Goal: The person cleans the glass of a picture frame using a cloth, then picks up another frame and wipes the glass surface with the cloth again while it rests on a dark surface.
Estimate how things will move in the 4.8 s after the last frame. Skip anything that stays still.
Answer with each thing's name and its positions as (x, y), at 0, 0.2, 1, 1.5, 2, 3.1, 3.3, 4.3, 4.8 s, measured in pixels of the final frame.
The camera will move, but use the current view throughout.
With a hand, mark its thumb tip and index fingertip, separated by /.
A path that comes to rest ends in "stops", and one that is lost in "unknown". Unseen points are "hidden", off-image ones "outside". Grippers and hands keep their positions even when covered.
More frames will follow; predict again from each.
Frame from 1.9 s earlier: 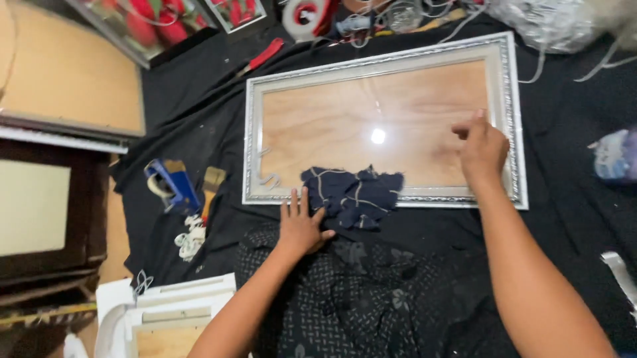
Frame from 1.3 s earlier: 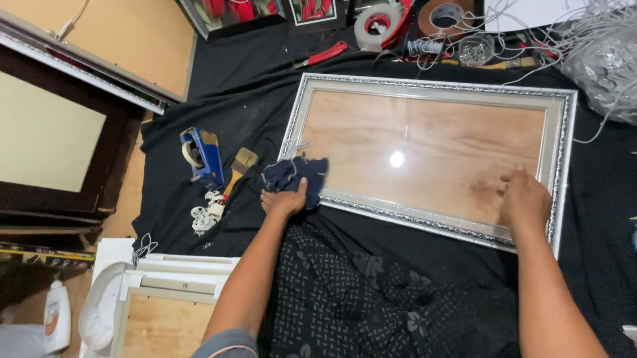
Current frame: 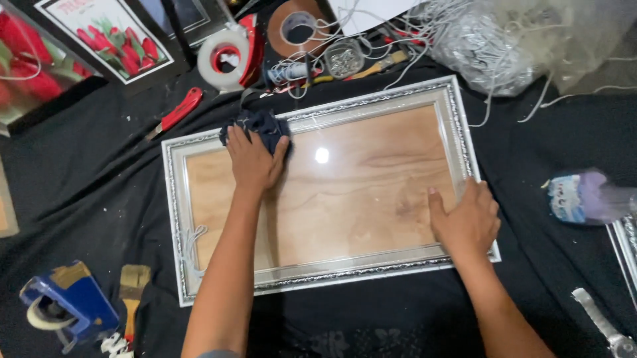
navy checked cloth: (257, 133) (315, 120) (430, 186) (313, 275) (370, 256) (214, 255) (256, 253) (215, 268) (460, 230)
left hand: (284, 137)/(250, 133) (342, 125)/(312, 112) (473, 214)/(466, 186) (313, 307)/(303, 286) (320, 300)/(315, 274) (206, 304)/(174, 293) (211, 307)/(171, 296) (212, 307)/(172, 284) (210, 303)/(171, 277)
right hand: (432, 192)/(470, 179) (430, 194)/(466, 181) (507, 177)/(518, 167) (486, 175)/(479, 165) (370, 273)/(370, 244) (200, 295)/(173, 285) (258, 290)/(231, 285) (213, 313)/(193, 301) (461, 271)/(443, 249)

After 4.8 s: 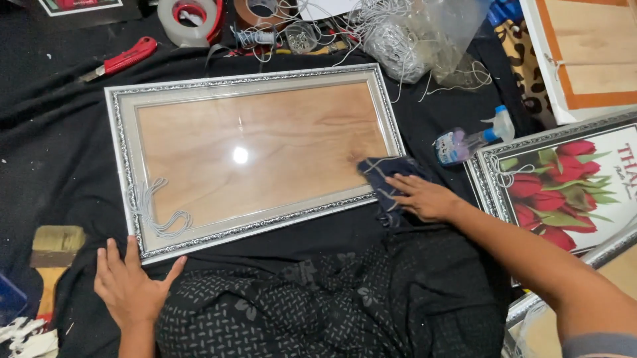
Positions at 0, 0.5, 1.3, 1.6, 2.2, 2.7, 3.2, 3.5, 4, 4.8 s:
navy checked cloth: (393, 186) (410, 162) (379, 80) (329, 80) (161, 92) (145, 217) (177, 230) (185, 230) (87, 257) (207, 230)
left hand: (181, 261)/(130, 236) (168, 256)/(123, 240) (167, 260)/(128, 243) (166, 258)/(126, 242) (171, 262)/(125, 250) (175, 267)/(129, 249) (169, 276)/(127, 247) (168, 273)/(126, 248) (177, 260)/(125, 250) (165, 258)/(136, 242)
right hand: (400, 209)/(386, 196) (404, 173)/(406, 159) (356, 72)/(356, 63) (293, 80)/(298, 79) (120, 112)/(115, 98) (147, 268)/(136, 251) (211, 237)/(212, 227) (198, 228)/(206, 205) (58, 216)/(68, 206) (218, 213)/(223, 195)

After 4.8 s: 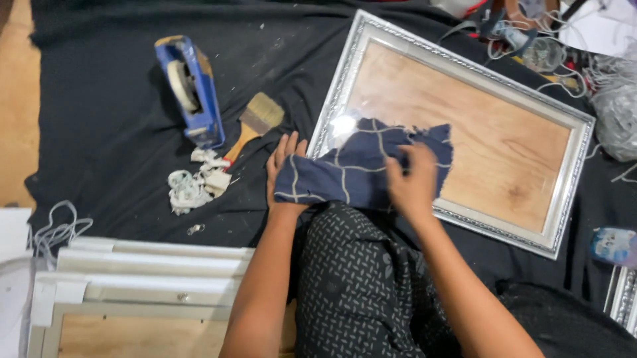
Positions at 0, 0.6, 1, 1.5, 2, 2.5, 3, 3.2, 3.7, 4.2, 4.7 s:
navy checked cloth: (366, 167) (447, 200) (502, 211) (351, 135) (535, 219) (386, 168) (455, 192) (506, 215) (544, 239) (515, 219) (541, 180)
left hand: (318, 168)/(305, 142) (334, 174)/(308, 142) (335, 172)/(307, 139) (300, 179)/(292, 177) (315, 158)/(307, 143) (308, 162)/(304, 145) (315, 159)/(306, 146) (312, 157)/(304, 144) (473, 236)/(472, 202) (507, 259)/(510, 233) (545, 197)/(554, 172)
right hand: (387, 159)/(400, 147) (448, 199)/(463, 181) (476, 198)/(498, 195) (318, 164)/(323, 132) (527, 218)/(556, 220) (343, 180)/(347, 155) (436, 213)/(433, 192) (483, 233)/(481, 208) (505, 249)/(494, 224) (549, 219)/(547, 213) (607, 196)/(590, 204)

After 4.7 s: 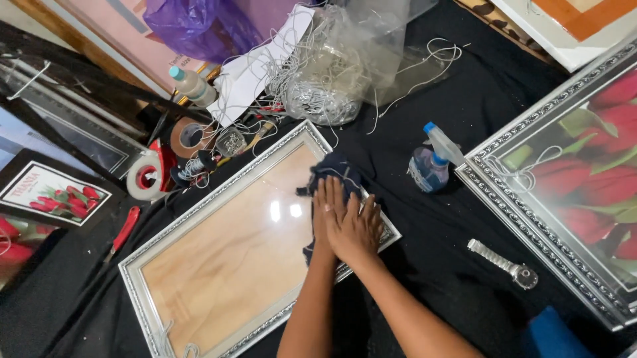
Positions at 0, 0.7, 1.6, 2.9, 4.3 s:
navy checked cloth: (333, 194) (309, 172) (268, 306) (218, 333) outside
left hand: (350, 199)/(335, 178) (340, 161)/(331, 144) (296, 337)/(287, 305) outside outside
right hand: (325, 205)/(353, 194) (324, 203)/(351, 193) (328, 213)/(347, 204) (354, 276)/(367, 230) (342, 255)/(341, 222)

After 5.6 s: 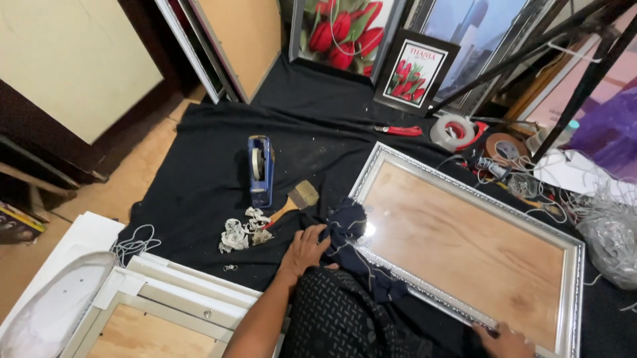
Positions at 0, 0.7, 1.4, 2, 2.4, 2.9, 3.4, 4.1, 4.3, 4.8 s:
navy checked cloth: (353, 242) (349, 236) (350, 226) (371, 188) (384, 260) (462, 286) (445, 269) (422, 272) (381, 227) (521, 285)
left hand: (340, 258)/(329, 239) (342, 270)/(332, 228) (345, 265)/(336, 234) (345, 265)/(334, 224) (348, 274)/(344, 226) (350, 268)/(348, 228) (345, 269)/(341, 227) (346, 268)/(351, 233) (344, 267)/(337, 241) (343, 267)/(347, 233)
right hand: (466, 319)/(495, 322) (349, 229)/(356, 211) (353, 217)/(352, 205) (358, 187)/(363, 169) (405, 280)/(410, 257) (410, 272)/(427, 260) (428, 273)/(435, 258) (379, 271)/(385, 250) (348, 239)/(352, 213) (512, 279)/(535, 270)

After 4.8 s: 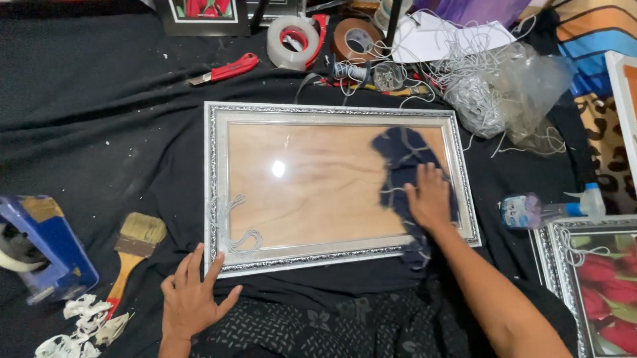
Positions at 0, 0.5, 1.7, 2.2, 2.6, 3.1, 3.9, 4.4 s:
navy checked cloth: (414, 187) (303, 191) (379, 145) (260, 152) (267, 238) (291, 255) (265, 249) (285, 253)
left hand: (238, 287)/(220, 251) (239, 291)/(221, 253) (243, 285)/(221, 249) (246, 290)/(205, 252) (242, 288)/(207, 248) (284, 241)/(249, 222) (300, 254)/(269, 227) (328, 263)/(291, 228)
right hand: (405, 185)/(420, 165) (252, 199)/(262, 168) (349, 121)/(362, 107) (208, 159)/(209, 132) (241, 273)/(229, 243) (448, 239)/(450, 226) (460, 214)/(470, 216) (466, 210)/(471, 193)

